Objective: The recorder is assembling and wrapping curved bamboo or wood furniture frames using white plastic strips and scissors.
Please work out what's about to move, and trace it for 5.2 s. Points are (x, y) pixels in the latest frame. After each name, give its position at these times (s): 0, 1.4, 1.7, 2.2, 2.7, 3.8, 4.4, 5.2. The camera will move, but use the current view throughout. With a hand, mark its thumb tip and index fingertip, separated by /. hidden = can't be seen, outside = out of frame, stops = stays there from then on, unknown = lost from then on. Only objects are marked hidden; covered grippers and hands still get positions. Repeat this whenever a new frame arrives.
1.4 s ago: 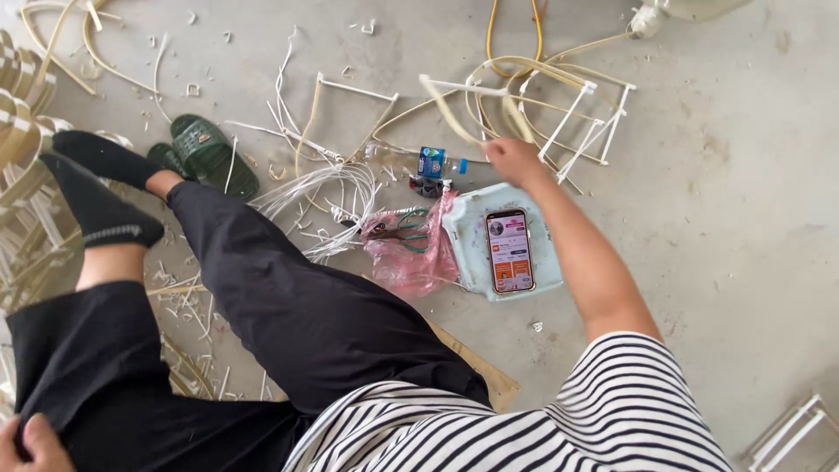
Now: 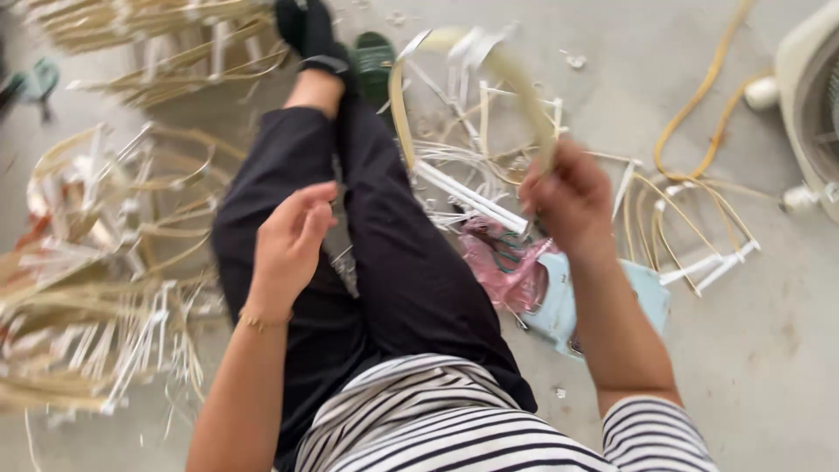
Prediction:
U-shaped bamboo frame with white crossbar: (469, 125) (305, 222) (302, 230) (318, 222) (415, 218) (423, 225) (384, 198) (380, 195)
small knife with dark wrapped handle: (577, 245) (577, 245) (577, 245) (580, 238) (514, 223) hidden (644, 390) (623, 297)
left hand: (320, 207)/(324, 188) (403, 279)/(415, 252) (409, 267)/(420, 246) (412, 272)/(423, 249) (405, 282)/(414, 253) (395, 289)/(404, 266) (397, 284)/(404, 256) (400, 281)/(407, 252)
right hand: (541, 189)/(540, 153) (521, 197)/(516, 190) (531, 265)/(533, 261) (583, 255)/(590, 246) (540, 228)/(536, 208) (440, 267)/(433, 257) (637, 376)/(679, 347) (606, 302)/(602, 281)

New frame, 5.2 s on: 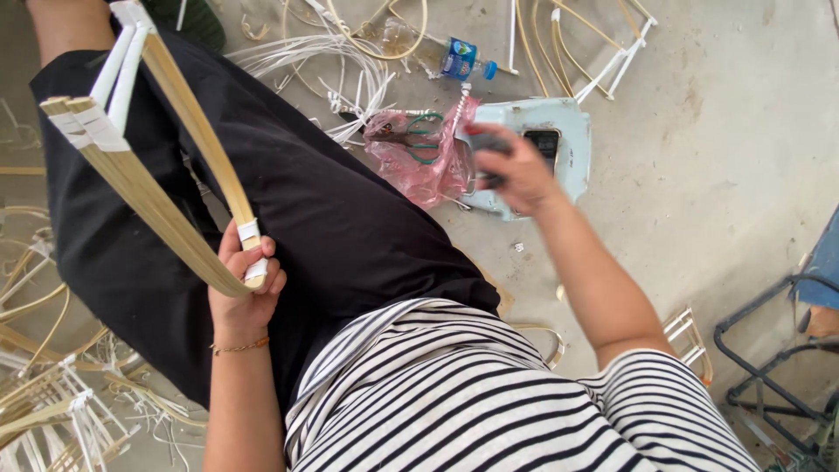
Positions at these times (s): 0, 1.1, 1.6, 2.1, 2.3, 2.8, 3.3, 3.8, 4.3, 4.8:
U-shaped bamboo frame with white crossbar: (160, 157) (226, 150) (255, 132) (223, 139) (208, 155) (260, 173) (284, 226) (291, 223) (175, 133) (315, 165)
small knife with dark wrapped handle: (488, 155) hidden hidden hidden hidden (258, 190) hidden hidden hidden (269, 185)
left hand: (260, 246)/(250, 207) (264, 224)/(267, 209) (274, 229)/(272, 197) (264, 228)/(260, 197) (264, 225)/(263, 198) (271, 224)/(261, 184) (276, 229)/(284, 198) (264, 237)/(257, 199) (171, 203)/(143, 181) (226, 288)/(265, 235)
right hand: (483, 154)/(472, 131) (256, 223)/(224, 212) (262, 229)/(239, 217) (268, 228)/(236, 220) (266, 205)/(244, 201) (271, 204)/(247, 196) (237, 166)/(222, 142) (263, 235)/(225, 231) (261, 239)/(240, 187) (252, 161)/(256, 169)

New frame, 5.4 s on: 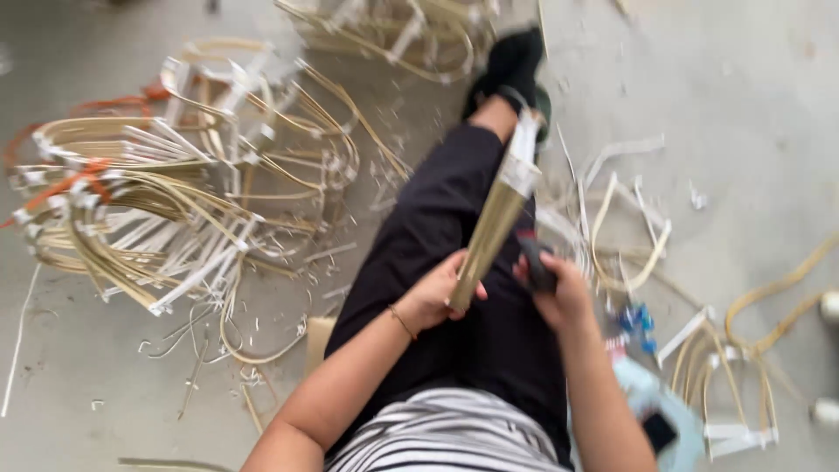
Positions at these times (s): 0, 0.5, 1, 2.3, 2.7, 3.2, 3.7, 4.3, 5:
U-shaped bamboo frame with white crossbar: (498, 216) (492, 208) (490, 245) (481, 193) (502, 212) (497, 209) (514, 225) (506, 214) (493, 212)
small knife with dark wrapped handle: (535, 262) (498, 266) hidden (475, 242) (470, 229) (488, 273) (481, 239) (487, 243) (494, 249)
left hand: (476, 283)/(484, 258) (474, 266)/(482, 262) (476, 265)/(483, 266) (459, 270)/(466, 255) (460, 270)/(468, 255) (457, 269)/(470, 253) (460, 274)/(473, 253) (465, 274)/(477, 262) (465, 272)/(476, 253)
right hand: (542, 254)/(531, 246) (510, 257)/(498, 250) (478, 273)/(483, 244) (475, 229)/(477, 221) (470, 229)/(478, 214) (485, 251)/(480, 242) (476, 250)/(484, 234) (507, 211)/(512, 201) (480, 246)/(485, 236)

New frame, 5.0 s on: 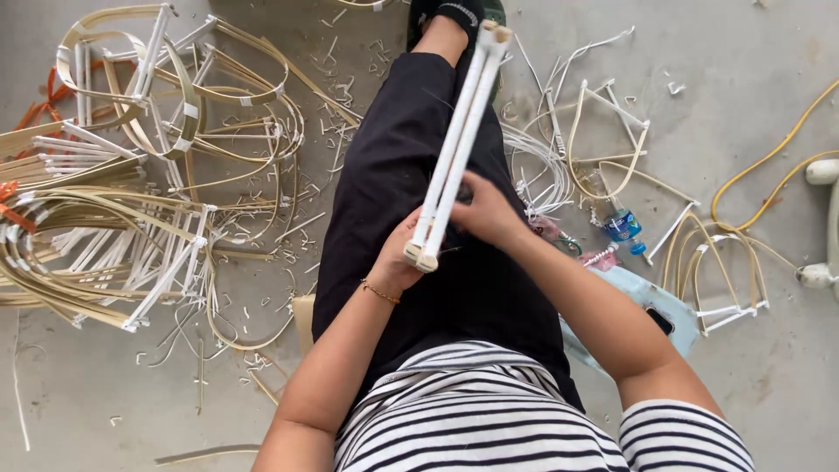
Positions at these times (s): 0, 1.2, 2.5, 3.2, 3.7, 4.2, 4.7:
U-shaped bamboo frame with white crossbar: (455, 155) (527, 168) (417, 165) (472, 212) (471, 240) (472, 248) (467, 210)
small knife with dark wrapped handle: (463, 194) hidden (499, 206) hidden hidden hidden (560, 301)
left hand: (438, 225)/(447, 202) (421, 243)/(437, 217) (433, 242)/(438, 221) (425, 252)/(411, 223) (447, 198)/(430, 151) (456, 225)/(442, 172) (461, 292)/(464, 277)
right hand: (447, 195)/(451, 182) (499, 198)/(487, 192) (499, 209)/(524, 178) (550, 236)/(550, 210) (553, 246)/(549, 238) (562, 256)/(555, 253) (560, 248)/(551, 248)

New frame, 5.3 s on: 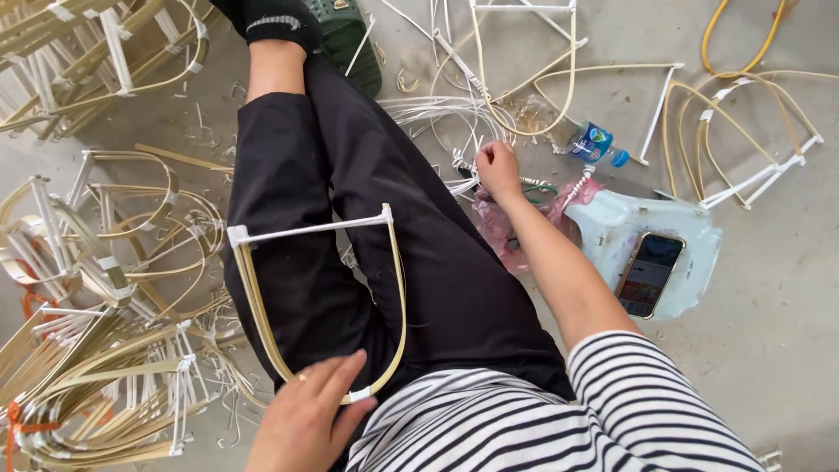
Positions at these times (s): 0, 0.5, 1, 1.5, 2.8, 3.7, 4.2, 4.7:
U-shaped bamboo frame with white crossbar: (321, 302) (314, 277) (314, 277) (314, 277) (314, 277) (314, 277) (314, 277) (283, 249)
green-handled scissors: (524, 187) (524, 187) (513, 172) (529, 166) (433, 253) (495, 170) (520, 137) (520, 137)
bundle of white plastic strips: (452, 138) (485, 87) (417, 53) stops
single white plastic strip: hidden (433, 183) (179, 118) (238, 154) (203, 228) (281, 322) (276, 311) (575, 55)
left hand: (373, 405)/(361, 356) (373, 240)/(381, 239) (21, 375)/(24, 375) (299, 241)/(312, 220) (312, 230)/(326, 227) (193, 386)/(194, 388) (92, 437)/(14, 458) (322, 348)/(316, 345)
right hand: (481, 150)/(484, 152) (498, 120)/(505, 114) (518, 186)/(512, 163) (525, 184)/(530, 153) (415, 272)/(402, 246) (404, 263)/(401, 255) (609, 135)/(603, 161) (723, 120)/(724, 113)

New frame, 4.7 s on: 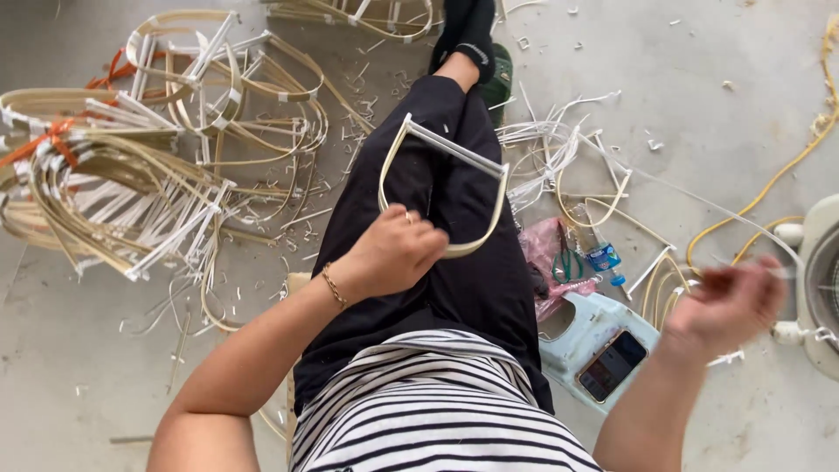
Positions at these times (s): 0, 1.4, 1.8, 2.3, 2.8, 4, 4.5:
U-shaped bamboo frame with white crossbar: (442, 186) (457, 220) (458, 220) (460, 225) (478, 235) (466, 238) (462, 241)
single white plastic strip: (682, 194) (497, 152) (432, 150) (498, 102) (426, 151) (505, 176) (497, 167)
left hand: (438, 255)/(433, 251) (447, 219)/(443, 202) (441, 216)/(444, 192) (442, 217)/(455, 197) (456, 238)/(470, 212) (450, 246)/(454, 209) (452, 245)/(443, 226)
right hand: (754, 269)/(756, 265) (453, 223)/(458, 226) (447, 220)/(453, 220) (460, 195)/(470, 191) (444, 231)/(436, 235) (446, 188)/(455, 209) (446, 183)/(455, 204)

